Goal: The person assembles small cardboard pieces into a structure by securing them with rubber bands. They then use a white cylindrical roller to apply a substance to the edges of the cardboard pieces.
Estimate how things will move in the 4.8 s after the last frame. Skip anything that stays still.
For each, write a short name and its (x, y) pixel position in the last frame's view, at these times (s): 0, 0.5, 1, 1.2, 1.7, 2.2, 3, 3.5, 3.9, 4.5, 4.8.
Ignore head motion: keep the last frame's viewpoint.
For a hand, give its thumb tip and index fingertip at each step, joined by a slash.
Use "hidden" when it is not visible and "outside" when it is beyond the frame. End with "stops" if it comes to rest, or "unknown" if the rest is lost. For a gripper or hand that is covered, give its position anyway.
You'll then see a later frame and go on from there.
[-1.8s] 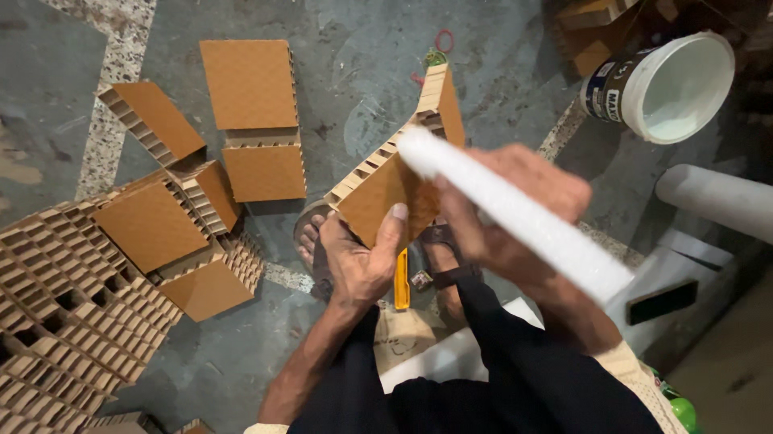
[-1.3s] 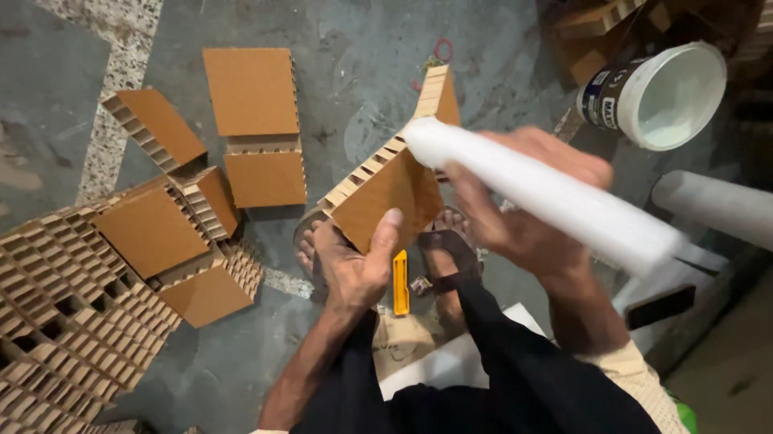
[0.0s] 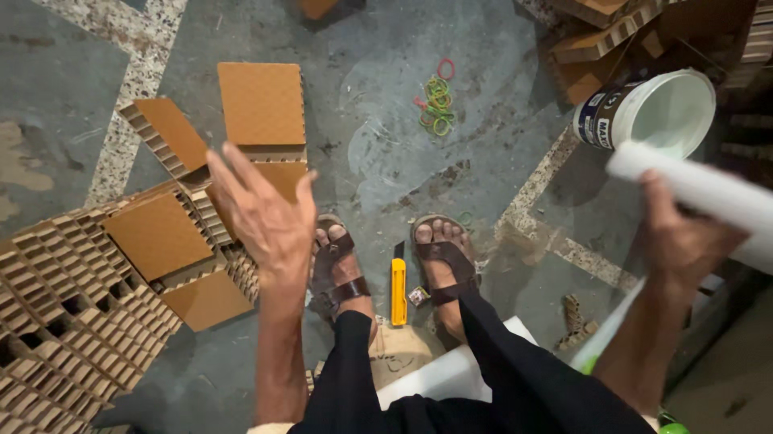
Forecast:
white foam roller: (694, 195) (713, 126) (702, 142) (693, 160) (495, 248) (475, 206) (517, 146) (565, 150) (502, 262) (481, 253) (478, 239)
hinged honeycomb cardboard piece: (263, 130) (283, 137) (303, 175) (335, 166) (391, 172) (393, 195) (414, 220) (422, 131) (401, 159) (392, 167) (394, 174)
left hand: (312, 170)/(217, 141) (318, 203)/(233, 180) (274, 197)/(260, 186) (281, 188)/(281, 176) (356, 221)/(359, 200) (370, 233)/(369, 214) (362, 215)/(375, 196) (420, 209)/(407, 188) (384, 217)/(375, 202) (383, 196)/(384, 192) (395, 204)/(393, 194)
right hand: (654, 179)/(688, 177) (658, 135)/(704, 116) (712, 151)/(733, 145) (677, 163)/(692, 157) (444, 222)/(452, 207) (420, 193)/(433, 179) (487, 133)/(496, 104) (552, 142)/(547, 133) (465, 237)/(473, 218) (440, 222)/(447, 208) (435, 207)/(442, 194)

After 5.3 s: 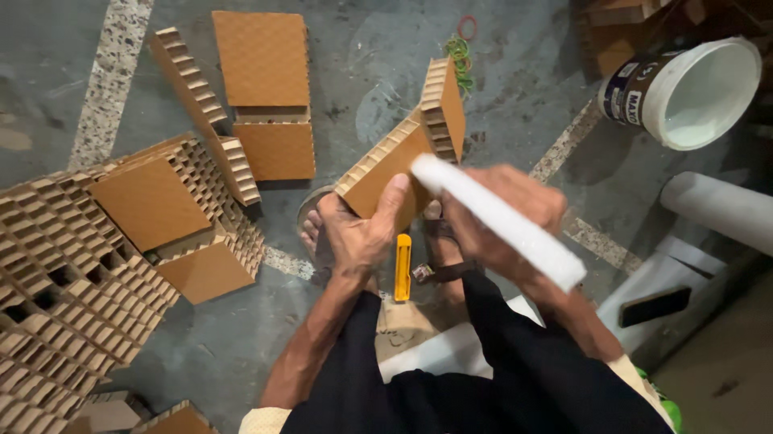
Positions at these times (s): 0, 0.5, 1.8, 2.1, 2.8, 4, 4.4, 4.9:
white foam roller: (498, 221) (525, 193) (597, 197) (712, 128) (719, 102) (536, 234) (539, 186) (556, 239)
hinged honeycomb cardboard piece: (408, 147) (411, 148) hidden hidden hidden outside stops
hinged honeycomb cardboard piece: (267, 96) (267, 96) (267, 96) (267, 96) (280, 105) (426, 136) (421, 165) (419, 139)
left hand: (400, 181)/(396, 170) (401, 184)/(394, 172) (327, 126)/(222, 95) (296, 99)/(236, 25) (284, 111)/(232, 14) (386, 199)/(384, 171) (391, 220)/(393, 193) (373, 209)/(377, 188)
right hand: (449, 189)/(459, 179) (470, 170)/(481, 154) (544, 180)/(572, 174) (689, 141)/(723, 141) (698, 115)/(715, 103) (482, 196)/(494, 180) (477, 150)/(492, 135) (499, 221)/(509, 206)

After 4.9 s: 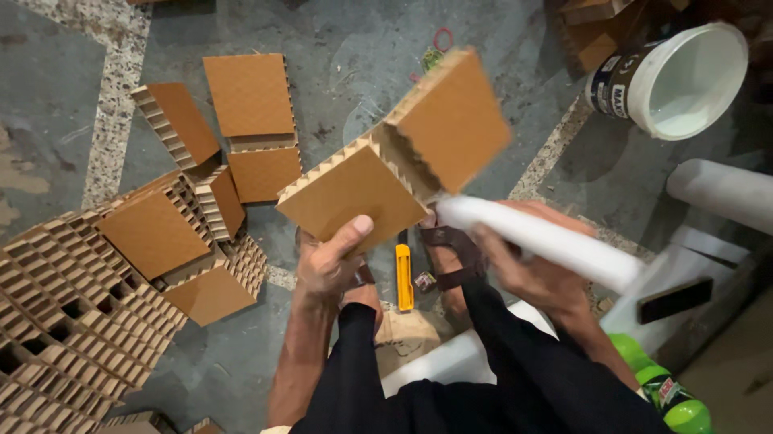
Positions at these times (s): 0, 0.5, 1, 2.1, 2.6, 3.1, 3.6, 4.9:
white foam roller: (539, 241) (507, 250) (492, 191) (561, 218) (560, 197) outside (754, 94) (531, 223)
hinged honeycomb cardboard piece: (396, 154) (392, 154) (394, 165) (310, 113) (61, 47) stops
hinged honeycomb cardboard piece: (193, 152) (193, 152) (193, 152) (193, 152) (193, 152) (170, 144) (263, 121) (407, 152)
left hand: (362, 224)/(366, 203) (393, 215)/(386, 193) (398, 215)/(387, 192) (302, 178)/(276, 155) (169, 126)/(55, 143) (164, 168)/(118, 157) (233, 207)/(224, 177) (388, 220)/(384, 199)
right hand: (481, 227)/(490, 211) (456, 211)/(464, 193) (424, 160)/(436, 144) (491, 215)/(502, 202) (504, 193)/(521, 179) (742, 142)/outside (697, 104)/(728, 86) (478, 200)/(489, 184)

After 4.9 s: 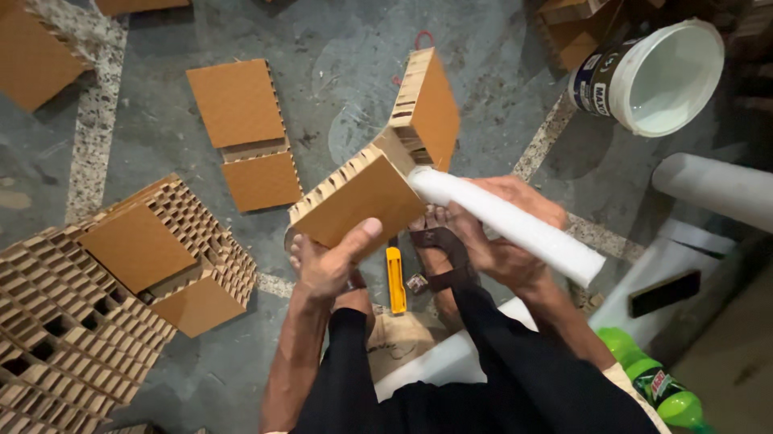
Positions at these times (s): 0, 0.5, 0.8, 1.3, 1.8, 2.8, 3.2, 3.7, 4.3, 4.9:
white foam roller: (507, 224) (503, 180) (495, 218) (522, 267) (465, 216) (470, 215) (503, 234) (494, 214) (540, 200) (705, 86)
hinged honeycomb cardboard piece: (386, 159) (384, 190) (373, 182) (361, 161) (356, 173) (329, 170) (296, 121) (314, 55) stops
hinged honeycomb cardboard piece: (245, 135) (245, 135) (245, 135) (245, 135) (245, 135) (245, 135) (245, 135) (245, 135) (252, 137) (173, 199)
left hand: (371, 227)/(367, 207) (381, 243)/(379, 220) (363, 239)/(363, 219) (367, 218)/(367, 196) (384, 219)/(386, 200) (365, 221)/(363, 202) (325, 157)/(317, 136) (300, 171)/(204, 164) (252, 135)/(204, 63) (179, 224)/(141, 212)
right hand: (455, 205)/(463, 188) (438, 168)/(453, 149) (446, 208)/(454, 190) (461, 238)/(471, 220) (412, 180)/(419, 161) (415, 196)/(424, 182) (452, 233)/(461, 219) (444, 211)/(454, 196) (486, 197)/(501, 181) (663, 95)/(697, 77)

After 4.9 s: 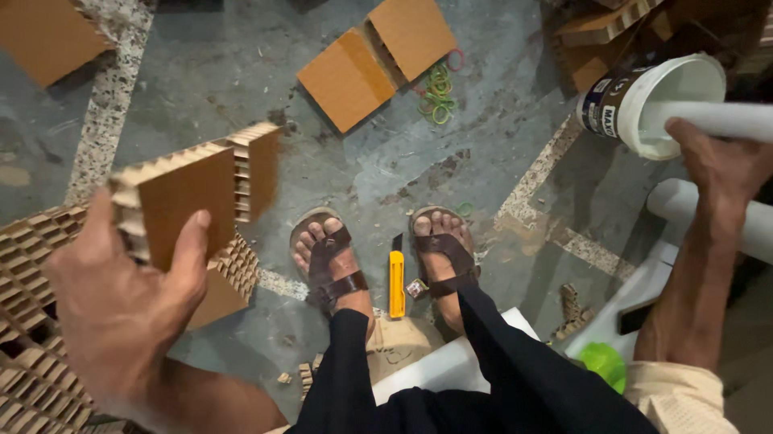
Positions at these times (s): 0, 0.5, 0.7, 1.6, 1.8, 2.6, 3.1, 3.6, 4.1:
white foam roller: (713, 119) (710, 114) (708, 132) (511, 209) (513, 205) (556, 188) (532, 236) (481, 261) (474, 256)
hinged honeycomb cardboard piece: (199, 193) (294, 152) (329, 152) (390, 197) (387, 201) (389, 201) (365, 173) (365, 177) (353, 178)
left hand: (201, 219)/(163, 204) (241, 223)/(232, 183) (287, 210)/(285, 177) (376, 257)/(379, 228) (370, 258)/(374, 231) (365, 256)/(367, 227) (344, 236)/(348, 211) (377, 231)/(373, 210) (371, 228)/(364, 208)
right hand: (672, 125)/(706, 110) (711, 125)/(707, 129) (716, 138)/(708, 144) (445, 182)/(461, 162) (443, 184)/(454, 168) (453, 192)/(473, 167) (469, 235)/(479, 218) (428, 215)/(432, 197) (423, 223)/(422, 213)

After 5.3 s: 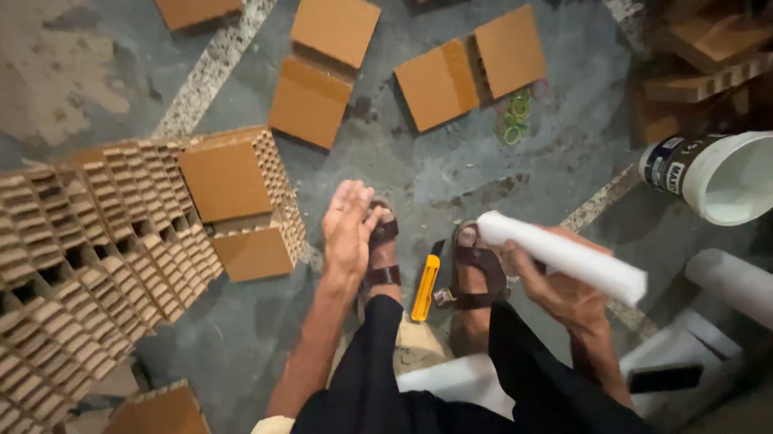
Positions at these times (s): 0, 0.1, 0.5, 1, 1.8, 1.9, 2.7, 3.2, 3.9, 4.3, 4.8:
white foam roller: (562, 256) (591, 255) (664, 216) (732, 180) (735, 204) (729, 214) (530, 258) (540, 209) (610, 172) (584, 156) (565, 281)
hinged honeycomb cardboard piece: (237, 209) (237, 209) (237, 209) (234, 211) (290, 243) (312, 241) (429, 191) (431, 204) (469, 218) (479, 145) (466, 172)
left hand: (357, 193)/(354, 179) (363, 217)/(356, 201) (298, 248)/(231, 232) (297, 260)/(216, 250) (279, 269)/(258, 260) (281, 259)/(268, 246) (404, 237)/(403, 205) (415, 246)/(417, 213) (414, 223)/(429, 192) (486, 245)/(473, 202) (437, 218)/(430, 202)
right hand: (512, 245)/(526, 233) (539, 245)/(555, 232) (705, 213)/(719, 217) (705, 203)/(716, 204) (708, 224)/(719, 219) (709, 231)/(718, 226) (479, 241)/(490, 224) (479, 199)/(492, 191) (582, 170)/(621, 144) (572, 153)/(559, 150) (527, 251)/(540, 237)

